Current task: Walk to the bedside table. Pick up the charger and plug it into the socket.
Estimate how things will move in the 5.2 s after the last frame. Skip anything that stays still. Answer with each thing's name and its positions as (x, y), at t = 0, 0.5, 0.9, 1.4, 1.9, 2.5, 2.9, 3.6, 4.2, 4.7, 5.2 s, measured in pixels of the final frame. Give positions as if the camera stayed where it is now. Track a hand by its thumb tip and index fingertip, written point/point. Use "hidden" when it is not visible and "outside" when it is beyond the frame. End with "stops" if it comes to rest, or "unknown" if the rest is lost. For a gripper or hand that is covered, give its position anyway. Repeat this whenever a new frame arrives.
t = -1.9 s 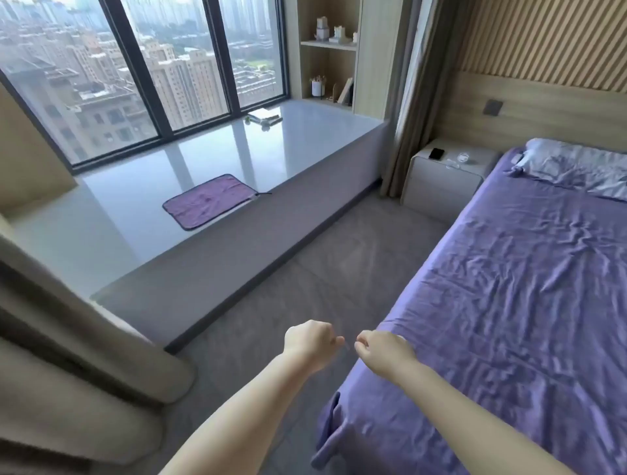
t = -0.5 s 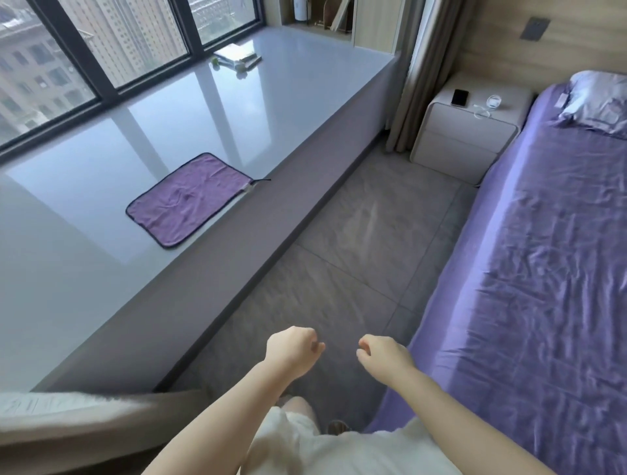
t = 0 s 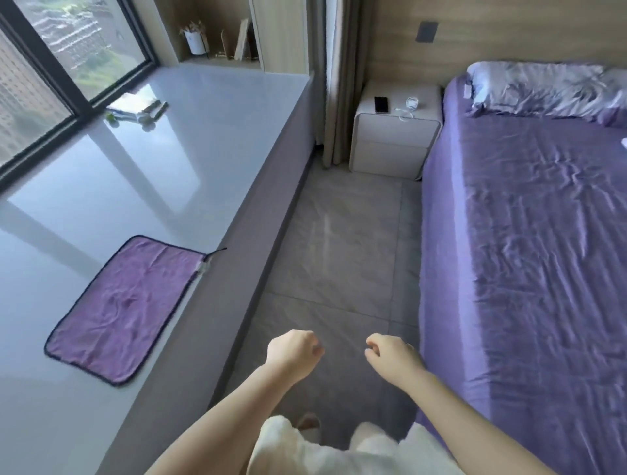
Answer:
white charger with cable: (412, 103) (412, 103) (412, 103) (412, 103) (412, 103) (412, 103) (412, 103) (412, 103) (412, 103) (410, 101) (414, 58)
left hand: (317, 343)/(311, 348) (354, 270)/(348, 277) (374, 219)/(365, 229) (374, 154)/(366, 163) (397, 117)/(388, 126) (412, 93)/(404, 104) (405, 77)/(397, 86) (419, 76)/(411, 85) (412, 89)/(406, 96) (410, 101)/(405, 104) (415, 62)/(412, 61)
right hand: (369, 346)/(367, 338) (385, 274)/(389, 273) (402, 217)/(405, 222) (397, 156)/(401, 164) (413, 120)/(418, 128) (425, 97)/(429, 104) (416, 79)/(419, 87) (430, 73)/(433, 77) (419, 91)/(420, 95) (415, 99)/(413, 101) (416, 61)/(417, 53)

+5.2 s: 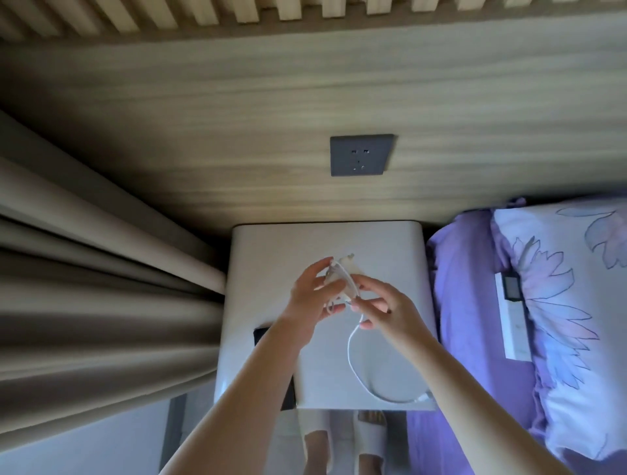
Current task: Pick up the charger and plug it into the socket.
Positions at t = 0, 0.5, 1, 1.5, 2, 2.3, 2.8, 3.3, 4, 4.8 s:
white charger with cable: (342, 279) (342, 276) (326, 255) (337, 257) (327, 270) (333, 262) (356, 206) (359, 174) (358, 170) (362, 175)
left hand: (346, 285)/(337, 262) (327, 276)/(330, 263) (313, 261)/(314, 240) (319, 277)/(319, 246) (332, 258)/(322, 236) (310, 239)/(324, 246) (332, 239)/(354, 234) (325, 280)/(339, 276) (325, 275)/(335, 274) (334, 287)/(336, 279)
right hand: (349, 301)/(348, 278) (388, 260)/(376, 238) (352, 275)/(342, 255) (349, 254)/(343, 241) (334, 261)/(352, 238) (318, 282)/(349, 223) (351, 211)/(340, 210) (357, 172)/(352, 182) (360, 166)/(355, 183) (391, 259)/(387, 262)

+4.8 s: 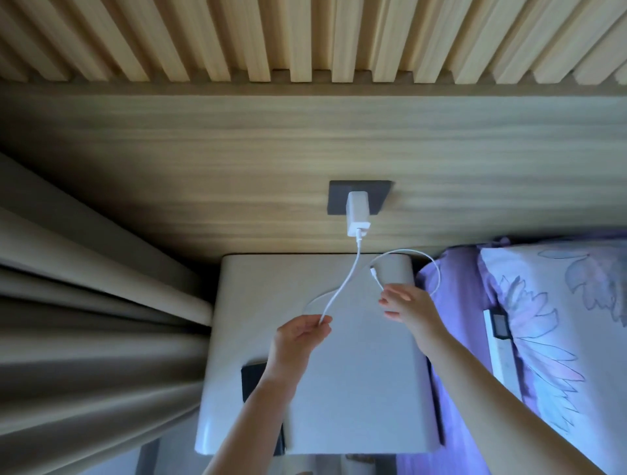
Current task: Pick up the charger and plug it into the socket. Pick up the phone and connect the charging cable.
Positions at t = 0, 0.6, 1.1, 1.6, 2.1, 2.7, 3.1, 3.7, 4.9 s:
white charger with cable: (358, 214) (356, 207) (356, 202) (363, 199) (362, 205) (355, 217) (354, 220) (356, 217) (361, 222)
black smartphone: (260, 404) (260, 404) (260, 404) (263, 408) (280, 402) (276, 344) (282, 343) (288, 329) (287, 326)
left hand: (330, 328)/(332, 318) (335, 326)/(338, 319) (307, 362)/(304, 347) (269, 409)/(241, 401) (277, 396)/(268, 399) (271, 341)/(278, 335) (278, 338)/(286, 333) (286, 329)/(286, 326) (271, 299)/(292, 290)
right hand: (385, 296)/(381, 298) (385, 316)/(387, 303) (351, 386)/(351, 383) (314, 414)/(304, 410) (316, 398)/(310, 412) (306, 393)/(306, 411) (301, 390)/(302, 411) (310, 373)/(311, 392) (338, 352)/(315, 336)

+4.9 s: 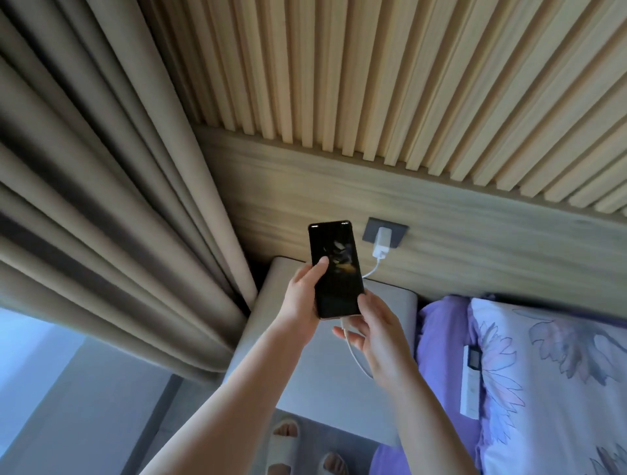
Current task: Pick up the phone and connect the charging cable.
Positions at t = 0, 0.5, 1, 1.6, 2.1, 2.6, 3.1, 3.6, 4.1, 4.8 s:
black smartphone: (336, 269) (369, 178) (433, 54) (463, 92) (514, 122) (544, 151) (455, 225) (329, 319) (306, 336) (309, 339)
left hand: (327, 262)/(336, 265) (333, 192)/(370, 188) (370, 103)/(425, 105) (379, 115)/(441, 118) (390, 131)/(463, 132) (414, 148)/(470, 151) (378, 207)/(412, 202) (309, 316)/(325, 310) (295, 337)/(305, 328) (302, 339)/(308, 337)
right hand: (354, 297)/(344, 289) (397, 221)/(372, 197) (447, 161)/(424, 114) (468, 190)/(437, 136) (493, 206)/(461, 154) (514, 223)/(483, 170) (462, 263)/(432, 218) (342, 339)/(340, 315) (315, 357)/(318, 343) (325, 366)/(318, 349)

